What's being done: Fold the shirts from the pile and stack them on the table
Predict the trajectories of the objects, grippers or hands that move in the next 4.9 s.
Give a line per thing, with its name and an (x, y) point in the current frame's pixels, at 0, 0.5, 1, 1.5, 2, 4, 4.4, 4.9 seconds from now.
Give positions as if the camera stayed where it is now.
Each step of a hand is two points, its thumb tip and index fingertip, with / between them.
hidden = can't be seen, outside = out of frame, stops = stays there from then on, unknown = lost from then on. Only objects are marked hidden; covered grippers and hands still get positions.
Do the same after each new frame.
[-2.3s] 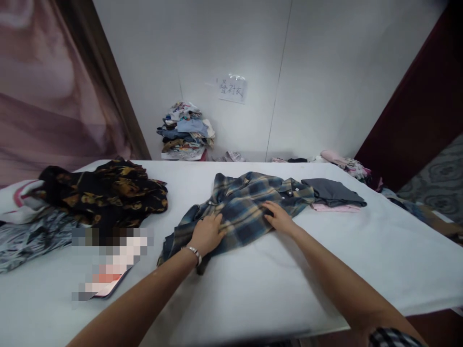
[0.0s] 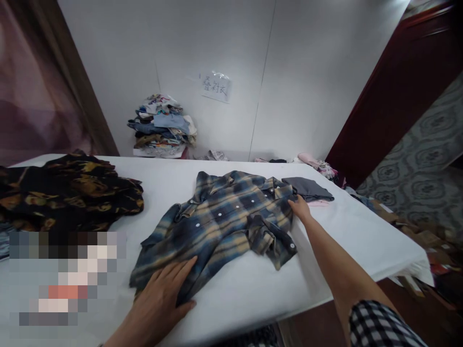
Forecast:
blue and yellow plaid shirt: (224, 220) (237, 225) (239, 226) (222, 233) (217, 219) (208, 198) (211, 198) (225, 215)
left hand: (185, 297)/(196, 261) (153, 290)/(169, 276) (176, 239)/(181, 230) (172, 204)/(172, 204) (184, 200)/(183, 194) (154, 191)/(145, 193) (154, 214)/(142, 207) unknown

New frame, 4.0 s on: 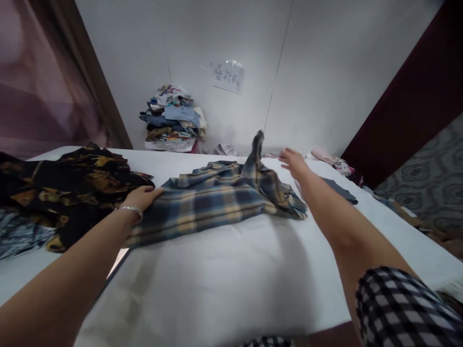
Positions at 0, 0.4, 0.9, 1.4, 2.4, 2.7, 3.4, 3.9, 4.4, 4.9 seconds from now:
blue and yellow plaid shirt: (221, 198) (224, 197) (237, 215) (235, 216) (231, 212) (238, 212) (251, 216) (242, 215) (234, 212) (242, 214)
left hand: (166, 188)/(156, 189) (166, 212)/(154, 204) unknown
right hand: (283, 151)/(283, 149) (290, 211)/(290, 203) (326, 234)/(327, 238) (315, 225)/(321, 235) (309, 218)/(310, 220) (310, 219)/(306, 214) (293, 228)/(288, 232) (298, 227)/(293, 227) (299, 229)/(295, 222) (300, 228)/(295, 226)

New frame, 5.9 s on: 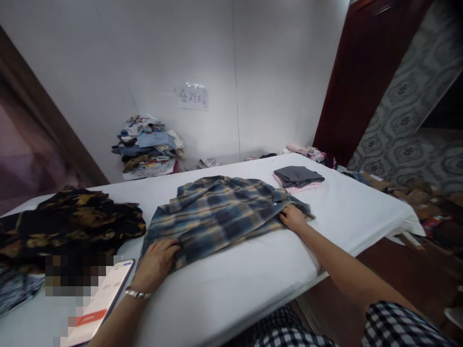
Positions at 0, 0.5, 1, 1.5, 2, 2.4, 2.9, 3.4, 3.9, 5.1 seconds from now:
blue and yellow plaid shirt: (221, 214) (219, 215) (219, 215) (219, 215) (217, 219) (215, 220) (219, 224) (217, 223) (224, 224) (215, 219)
left hand: (169, 252)/(180, 247) (167, 246)/(174, 244) (160, 246)/(167, 244) (159, 251)/(167, 252) (194, 255)/(199, 245) (183, 258)/(198, 243) (182, 266)/(200, 245) (182, 263)/(199, 245) (175, 229)/(182, 221) (162, 202)/(164, 203)
right hand: (279, 213)/(276, 211) (287, 225)/(282, 226) (284, 226)/(282, 214) (274, 229)/(272, 216) (246, 238)/(242, 223) (239, 203)/(236, 204) (218, 179)/(222, 179) (240, 187)/(239, 187) (234, 204)/(236, 197) (260, 168)/(262, 155)

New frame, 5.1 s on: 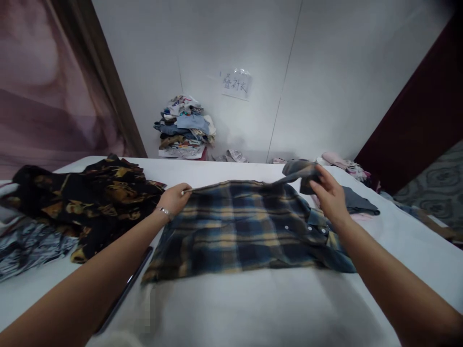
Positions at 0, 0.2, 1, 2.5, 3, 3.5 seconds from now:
blue and yellow plaid shirt: (242, 229) (250, 237) (259, 242) (242, 238) (246, 231) (246, 236)
left hand: (189, 193)/(191, 193) (185, 228)/(188, 228) (180, 244)/(186, 243) (259, 309)/(280, 290) unknown
right hand: (310, 184)/(316, 167) (334, 253)/(339, 229) (355, 266)/(375, 244) (291, 204)/(283, 202) (312, 204)/(311, 204) (302, 203)/(300, 202)

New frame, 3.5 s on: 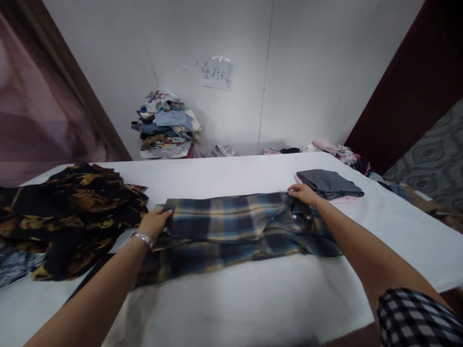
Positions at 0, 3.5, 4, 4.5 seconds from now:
blue and yellow plaid shirt: (231, 231) (229, 238) (265, 235) (268, 230)
left hand: (170, 208)/(172, 211) (145, 225)/(143, 225) (237, 212)/(233, 215) (205, 218)/(194, 215)
right hand: (288, 193)/(287, 192) (238, 246)/(236, 228) (258, 227)/(252, 220) (252, 232)/(245, 223)

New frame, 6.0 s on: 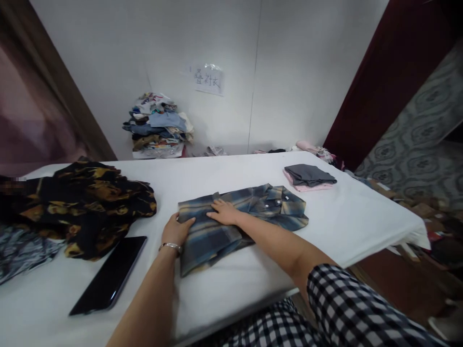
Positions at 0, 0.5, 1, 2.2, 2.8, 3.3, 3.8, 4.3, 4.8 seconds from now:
blue and yellow plaid shirt: (242, 222) (234, 222) (226, 223) (232, 220) (255, 215) (256, 212) (256, 212) (255, 211) (255, 209)
right hand: (206, 218)/(208, 208) (293, 199)/(292, 197) (291, 215)/(288, 217) (198, 226)/(200, 211) (258, 203)/(251, 199) (259, 204)/(258, 192) (258, 205)/(258, 195) (254, 212)/(252, 194) (264, 215)/(259, 202)

